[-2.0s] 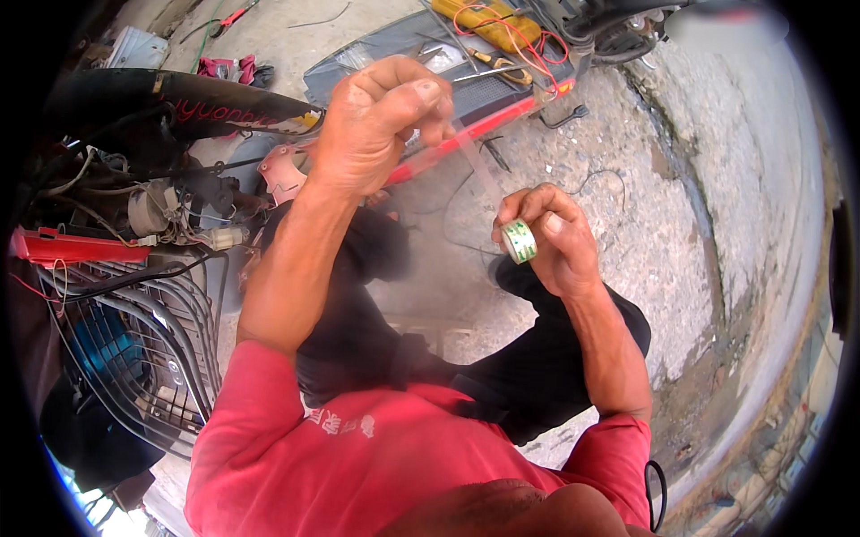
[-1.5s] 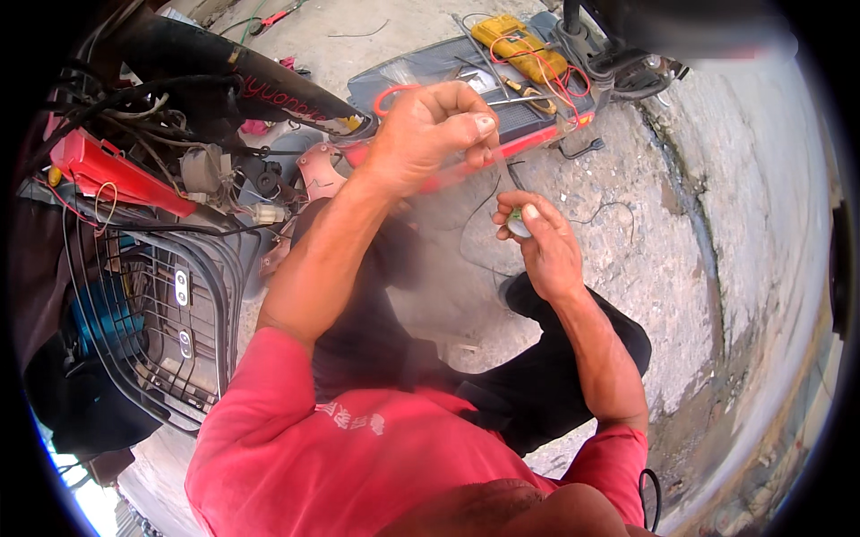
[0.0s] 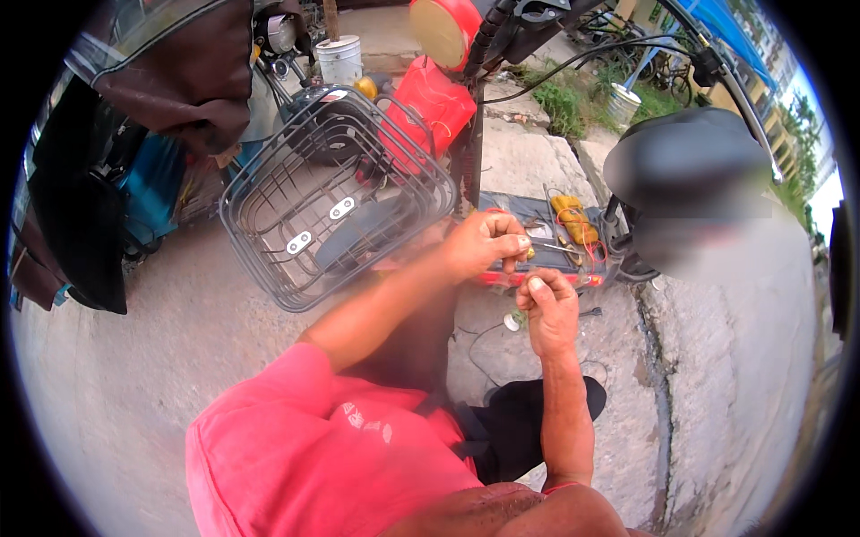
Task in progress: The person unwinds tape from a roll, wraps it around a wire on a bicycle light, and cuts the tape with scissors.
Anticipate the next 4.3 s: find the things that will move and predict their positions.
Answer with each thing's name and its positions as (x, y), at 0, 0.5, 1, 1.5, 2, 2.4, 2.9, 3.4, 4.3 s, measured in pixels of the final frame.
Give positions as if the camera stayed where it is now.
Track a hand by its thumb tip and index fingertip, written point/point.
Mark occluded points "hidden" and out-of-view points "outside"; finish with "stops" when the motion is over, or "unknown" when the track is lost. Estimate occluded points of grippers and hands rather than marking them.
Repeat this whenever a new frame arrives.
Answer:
roll of clear tape with green and white core: (515, 321) (503, 279) (478, 209) (463, 183) (461, 176) (465, 170) (460, 170) (541, 263) (564, 320)
red-handled scissors: (499, 215) (499, 215) (499, 215) (499, 215) (499, 215) (499, 215) (499, 215) (499, 215) (518, 229)
left hand: (525, 244)/(520, 251) (390, 172)/(393, 170) (443, 94)/(434, 105) (428, 83)/(425, 76) (437, 77)/(442, 71) (421, 72)/(421, 78) (413, 72)/(418, 76) (407, 90)/(415, 79) (511, 237)/(512, 220)
right hand: (534, 279)/(529, 275) (522, 210)/(517, 209) (487, 137)/(484, 142) (463, 116)/(465, 120) (462, 110)/(463, 117) (459, 107)/(465, 110) (461, 112)/(466, 117) (568, 221)/(565, 220) (580, 273)/(574, 273)

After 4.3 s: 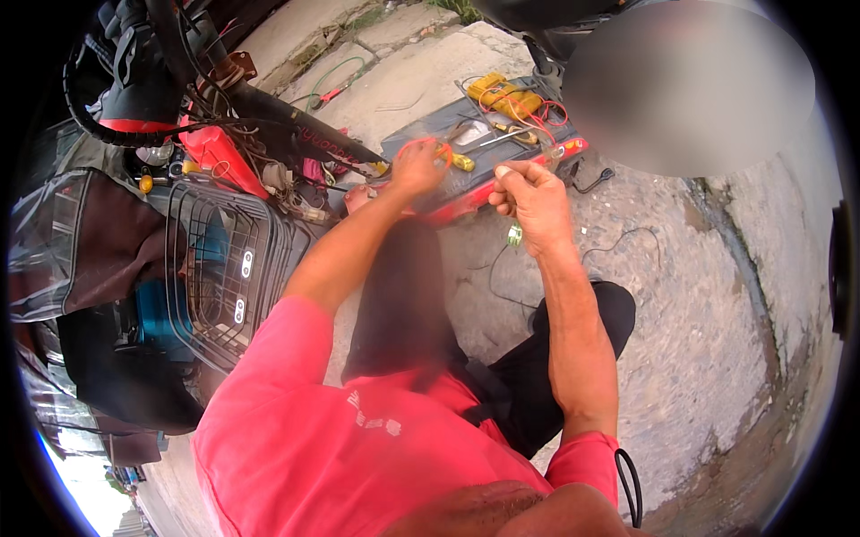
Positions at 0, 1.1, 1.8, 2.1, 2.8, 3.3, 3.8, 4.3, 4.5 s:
roll of clear tape with green and white core: (515, 235) (512, 221) (509, 221) (513, 225) (509, 228) (504, 223) (500, 221) (502, 221) (507, 222)
red-handled scissors: (441, 150) (419, 172) (450, 205) (441, 203) (411, 178) (441, 200) (443, 200) (419, 174) (425, 172)
left hand: (441, 162)/(434, 143) (424, 166)/(436, 155) (445, 236)/(451, 191) (441, 232)/(444, 195) (417, 178)/(411, 167) (435, 216)/(445, 188) (440, 223)/(450, 195) (422, 181)/(409, 170) (424, 182)/(417, 172)
right hand: (499, 167)/(496, 170) (500, 164)/(497, 168) (495, 174)/(492, 177) (496, 175)/(493, 179) (489, 174)/(487, 175) (488, 175)/(486, 176) (483, 182)/(481, 182) (487, 173)/(486, 176) (491, 174)/(490, 177)

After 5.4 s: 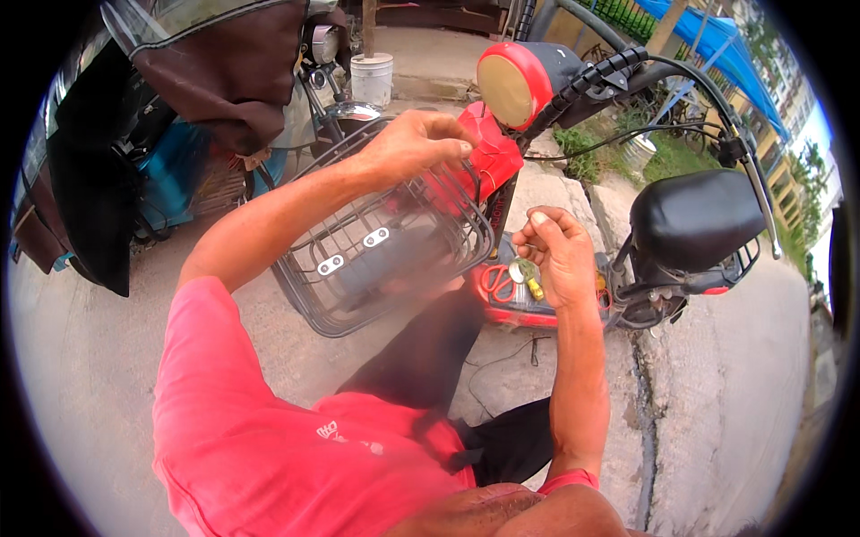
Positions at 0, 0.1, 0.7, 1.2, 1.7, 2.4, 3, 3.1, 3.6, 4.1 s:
roll of clear tape with green and white core: (523, 271) (515, 255) (476, 220) (456, 223) (394, 173) (402, 163) stops
left hand: (463, 152)/(466, 147) (479, 172)/(485, 168) (489, 191)/(495, 186) (481, 173)/(485, 179) (450, 146)/(444, 149) (463, 142)/(460, 146) stops
right hand: (537, 214)/(530, 212) (531, 191)/(525, 189) (498, 158)/(498, 155) (507, 165)/(501, 158) (475, 169)/(497, 148) (477, 155)/(482, 152) (482, 156)/(481, 153) (482, 156)/(482, 153) (493, 152)/(483, 150) (490, 147)/(483, 152)

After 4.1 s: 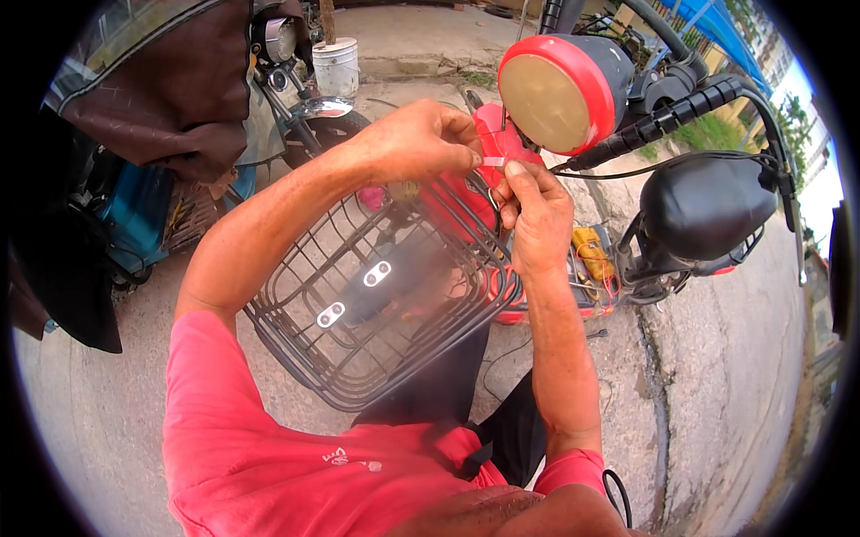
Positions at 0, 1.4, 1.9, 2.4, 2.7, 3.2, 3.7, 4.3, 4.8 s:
roll of clear tape with green and white core: (403, 191) (399, 192) (417, 205) (448, 213) (482, 202) (517, 157) (516, 153) (517, 168) (512, 172)
left hand: (474, 159)/(472, 161) (468, 160)/(467, 164) (484, 162)/(481, 169) (486, 159)/(498, 156) (504, 169)/(521, 123) (493, 205)/(529, 133) (492, 172)/(523, 135) (475, 148)/(502, 118) (485, 157)/(492, 139)
right hand: (513, 164)/(502, 167) (492, 171)/(489, 169) (482, 172)/(484, 168) (490, 171)/(492, 167) (474, 171)/(476, 159) (476, 169)/(472, 160) (482, 166)/(475, 164) (478, 173)/(479, 173) (475, 170)/(476, 177)

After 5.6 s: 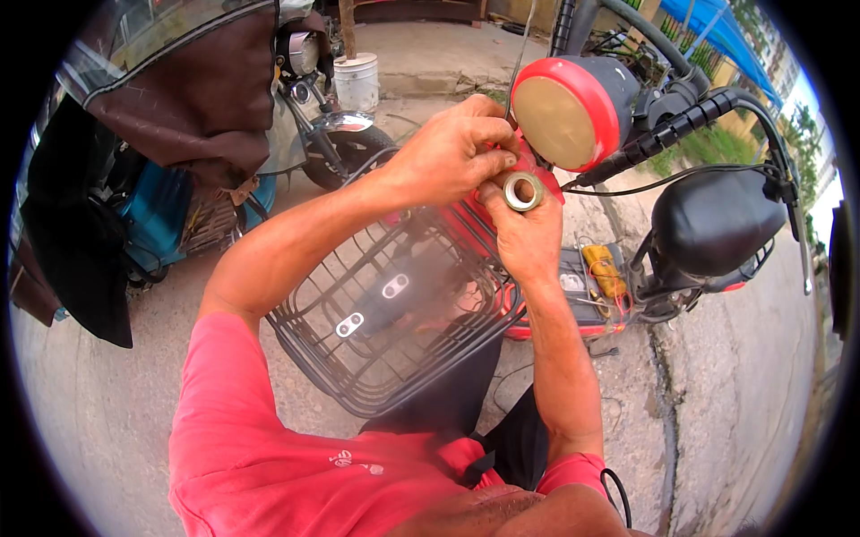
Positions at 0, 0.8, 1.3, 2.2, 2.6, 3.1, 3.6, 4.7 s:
roll of clear tape with green and white core: (523, 191) (526, 190) (523, 191) (525, 190) (520, 185) (512, 204) (501, 179) (507, 222)
left hand: (510, 165)/(512, 150) (505, 158)/(519, 139) (511, 162)/(511, 149) (505, 167)/(510, 141) (511, 201)/(527, 169) (505, 223)/(525, 202) (500, 197)/(512, 178) (493, 236)/(510, 203)
right hand: (485, 186)/(485, 184) (490, 184)/(486, 185) (490, 185)/(486, 188) (488, 186)/(490, 193) (491, 192)/(496, 179) (525, 241)/(529, 196) (561, 250)/(544, 244) (522, 246)/(539, 224)

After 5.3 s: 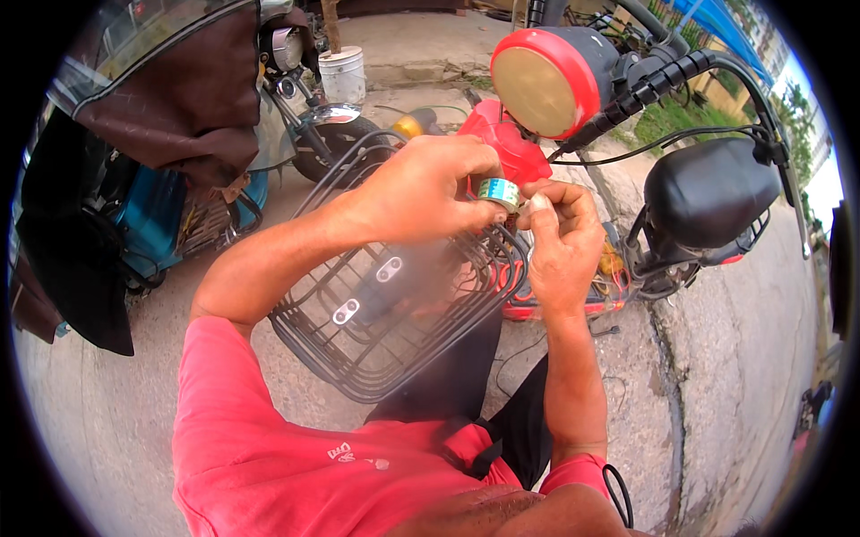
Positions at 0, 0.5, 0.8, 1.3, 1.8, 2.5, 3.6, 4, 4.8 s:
roll of clear tape with green and white core: (500, 195) (506, 200) (499, 227) (497, 225) (503, 230) (498, 246) (496, 251) (496, 251) (501, 270)
left hand: (489, 214)/(509, 171) (493, 222)/(505, 199) (469, 269)/(488, 244) (473, 268)/(485, 245) (486, 267)/(494, 247) (486, 276)/(482, 265) (487, 280)/(483, 269) (486, 279)/(483, 267) (478, 298)/(491, 281)
right hand: (536, 197)/(538, 191) (587, 216)/(584, 207) (625, 223)/(625, 217) (664, 251)/(667, 249) (642, 252)/(640, 249) (601, 270)/(605, 253) (539, 281)/(536, 249) (530, 280)/(534, 246) (582, 283)/(563, 304)

